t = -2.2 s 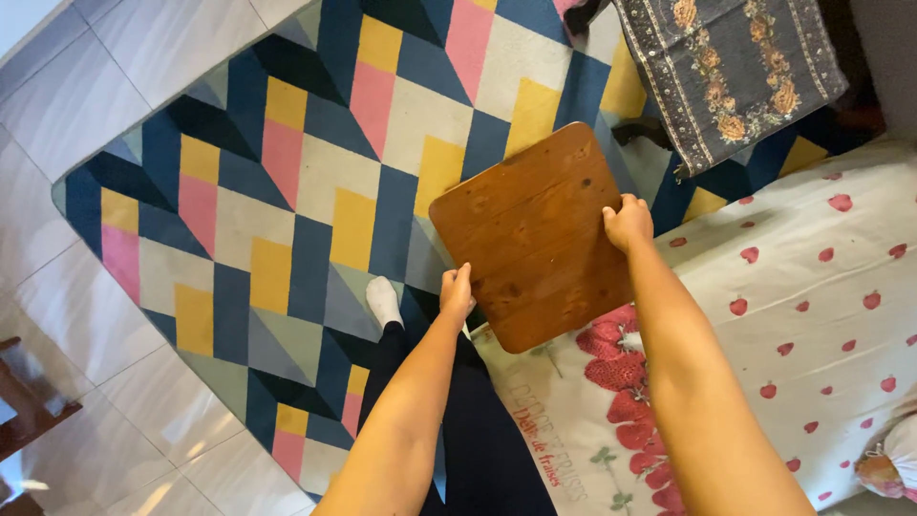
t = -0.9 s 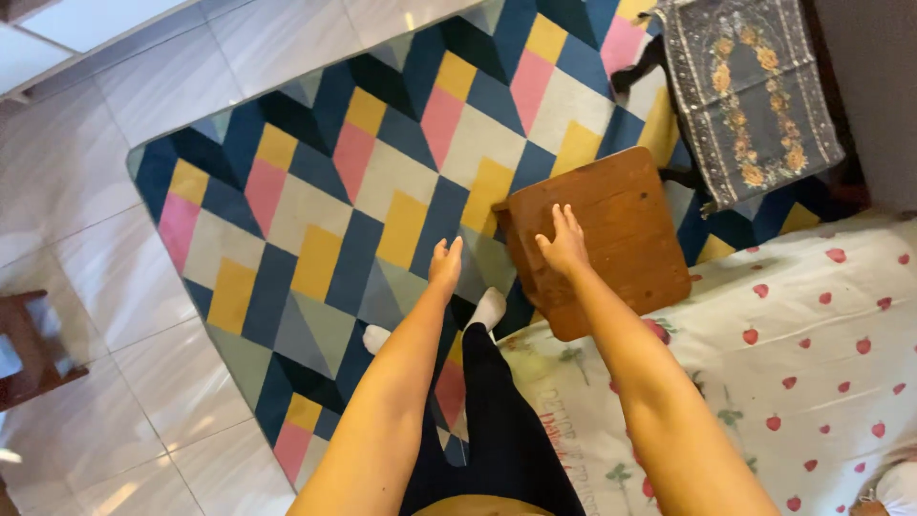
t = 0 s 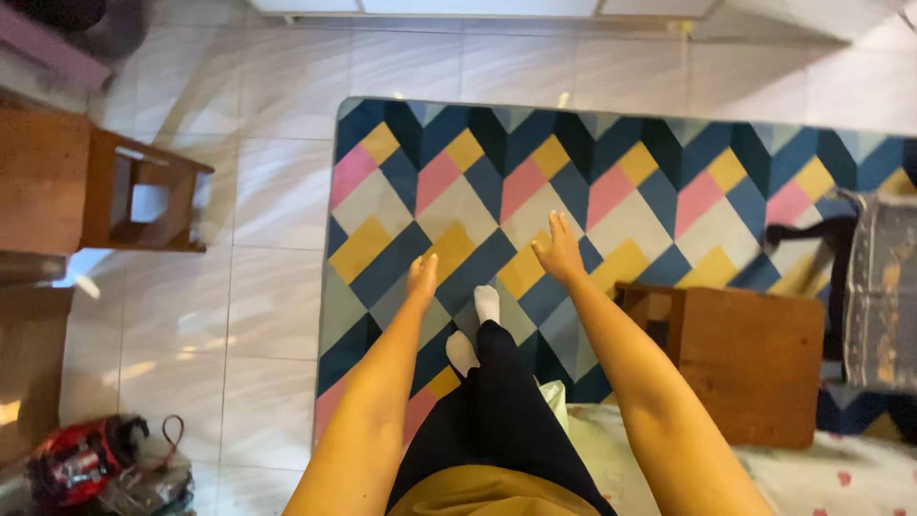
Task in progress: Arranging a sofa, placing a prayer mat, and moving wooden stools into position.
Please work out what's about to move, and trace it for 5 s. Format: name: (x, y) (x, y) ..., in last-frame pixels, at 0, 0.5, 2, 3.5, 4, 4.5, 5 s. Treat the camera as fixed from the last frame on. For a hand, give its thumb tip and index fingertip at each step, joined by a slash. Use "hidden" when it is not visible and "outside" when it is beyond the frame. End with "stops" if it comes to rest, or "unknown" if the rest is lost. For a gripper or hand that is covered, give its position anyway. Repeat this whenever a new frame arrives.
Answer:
knotty wooden stool with white dot: (50, 182) (50, 182) (50, 182) (38, 65) (59, 74) (68, 78) (90, 73)
left hand: (434, 252)/(420, 252) (388, 171)/(378, 182) (232, 124)/(237, 148) (155, 166)/(167, 187) (158, 177)/(170, 206) (151, 179)/(169, 192) (170, 185)/(185, 193)
right hand: (531, 243)/(554, 209) (473, 156)/(483, 118) (264, 29)/outside (146, 62)/(117, 38) (138, 64)/(113, 27) (142, 62)/(145, 48) (152, 51)/(171, 46)

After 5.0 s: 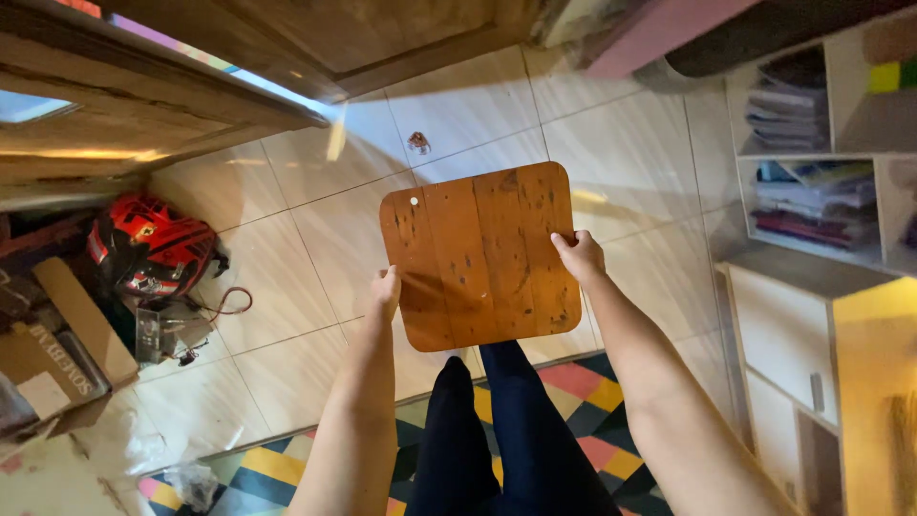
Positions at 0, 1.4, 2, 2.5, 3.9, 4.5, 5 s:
knotty wooden stool with white dot: (481, 257) (581, 376) (590, 429) outside outside outside outside
left hand: (395, 261)/(394, 267) (513, 303)/(492, 308) (573, 330)/(551, 326) (593, 428)/(575, 409) outside outside outside
right hand: (553, 235)/(568, 242) (658, 414)/(658, 421) (633, 500)/(619, 510) outside outside outside outside

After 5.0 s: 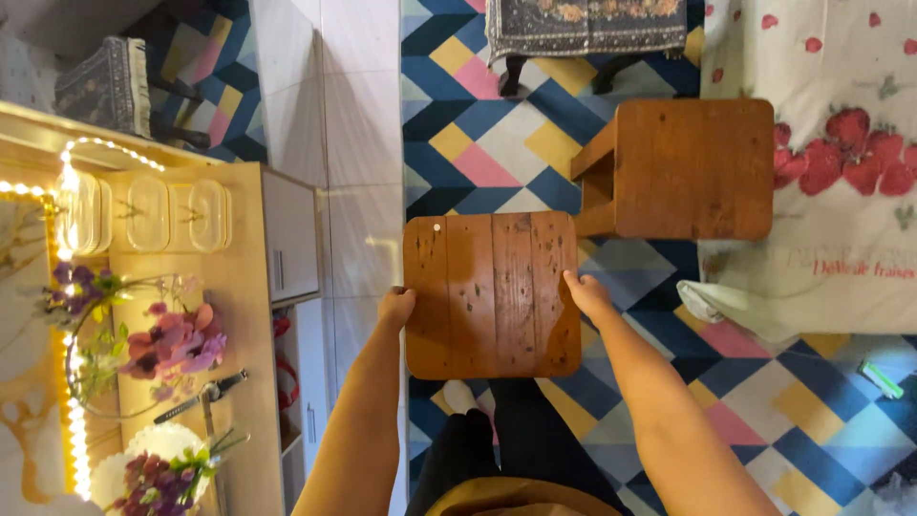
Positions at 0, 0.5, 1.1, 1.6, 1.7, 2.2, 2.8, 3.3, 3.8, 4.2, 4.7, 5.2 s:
knotty wooden stool with white dot: (491, 295) (508, 129) (508, 72) (508, 60) (509, 61) (514, 54) (454, 117) stops
left hand: (413, 290)/(407, 288) (424, 182)/(418, 182) (432, 146)/(426, 146) (439, 136)/(435, 137) (441, 137)/(437, 138) (460, 139)/(441, 133) (460, 138)/(435, 139) (475, 148)/(445, 151) (486, 183)/(450, 183) (454, 218)/(432, 211) (440, 186)/(413, 191) (457, 153)/(427, 164)
right hand: (566, 270)/(578, 289) (566, 187)/(577, 186) (562, 142)/(575, 139) (560, 129)/(572, 126) (560, 129)/(573, 126) (555, 136)/(580, 119) (548, 121)/(565, 98) (564, 114)/(572, 77) (569, 118)/(575, 72) (551, 131)/(557, 76) (536, 95)/(542, 30) (557, 55)/outside

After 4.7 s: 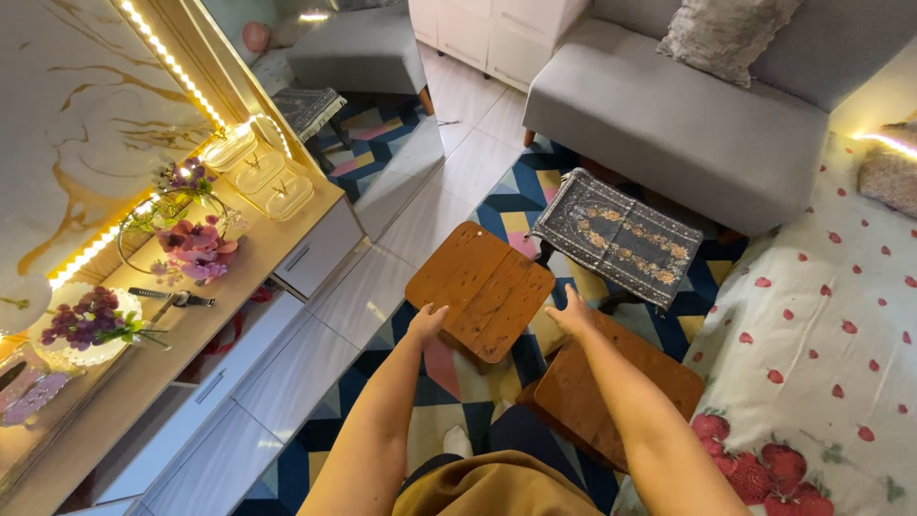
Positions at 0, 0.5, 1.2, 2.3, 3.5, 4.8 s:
left hand: (450, 303)/(433, 300) (474, 294)/(454, 292) (529, 314)/(503, 308) (535, 282)/(514, 273) (640, 260)/(610, 249) (679, 266)/(644, 260)
right hand: (544, 309)/(569, 280) (568, 295)/(587, 262) (613, 309)/(627, 273) (620, 293)/(649, 264) (718, 288)/(746, 250) (769, 266)/(787, 223)

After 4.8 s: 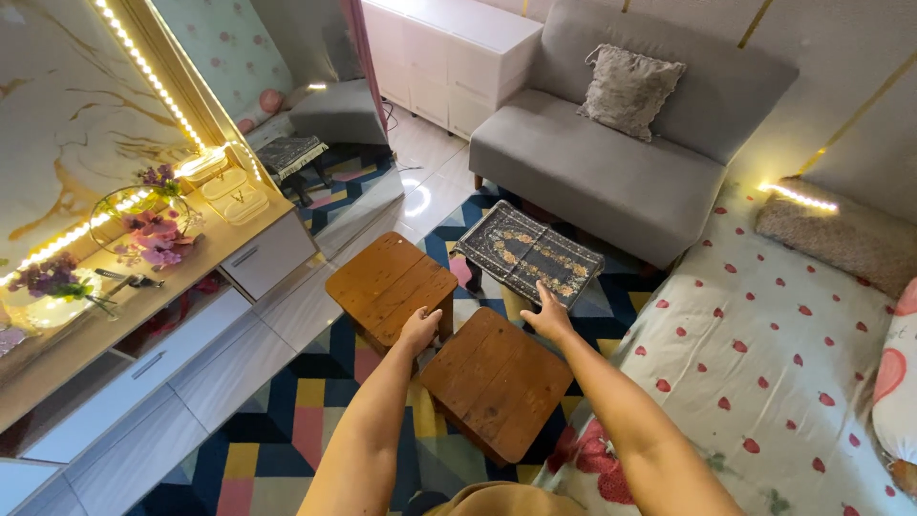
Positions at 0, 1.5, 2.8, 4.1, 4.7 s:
left hand: (441, 309)/(430, 306) (399, 282)/(381, 285) (436, 268)/(419, 267) (471, 309)/(456, 303) (474, 311)/(459, 305)
right hand: (521, 314)/(540, 278) (471, 264)/(478, 231) (507, 264)/(524, 235) (534, 325)/(557, 293) (539, 329)/(562, 296)

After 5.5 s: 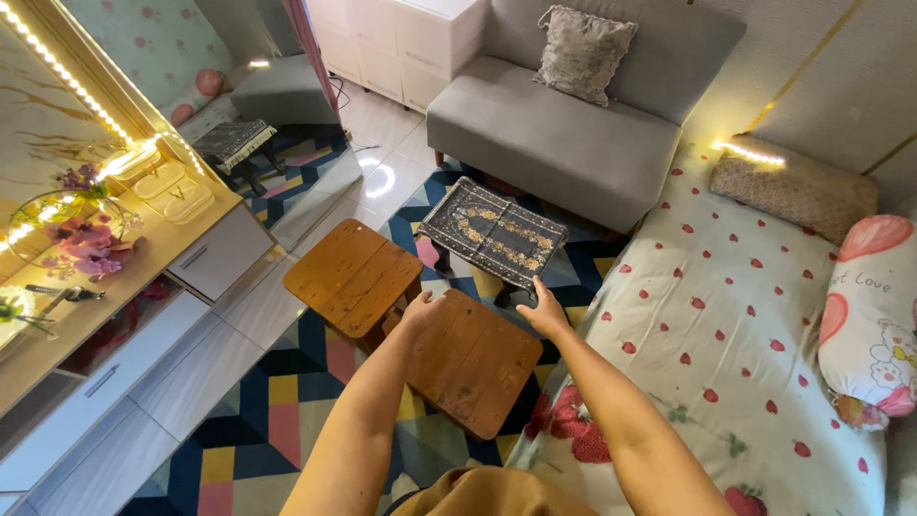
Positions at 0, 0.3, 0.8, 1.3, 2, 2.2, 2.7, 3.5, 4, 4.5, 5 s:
left hand: (447, 295)/(429, 289) (447, 299)/(429, 292) (445, 297)/(427, 290) (442, 297)/(423, 292) (436, 297)/(417, 294) (434, 296)/(415, 293) (428, 294)/(407, 291) (399, 290)/(380, 287) (380, 284)/(361, 283) (382, 277)/(365, 274) (394, 279)/(377, 275)
right hand: (516, 306)/(536, 271) (517, 307)/(534, 272) (518, 303)/(534, 268) (513, 302)/(529, 266) (508, 294)/(522, 257) (505, 292)/(520, 255) (500, 289)/(511, 251) (469, 279)/(477, 243) (453, 269)/(460, 232) (457, 269)/(469, 232) (468, 277)/(483, 241)

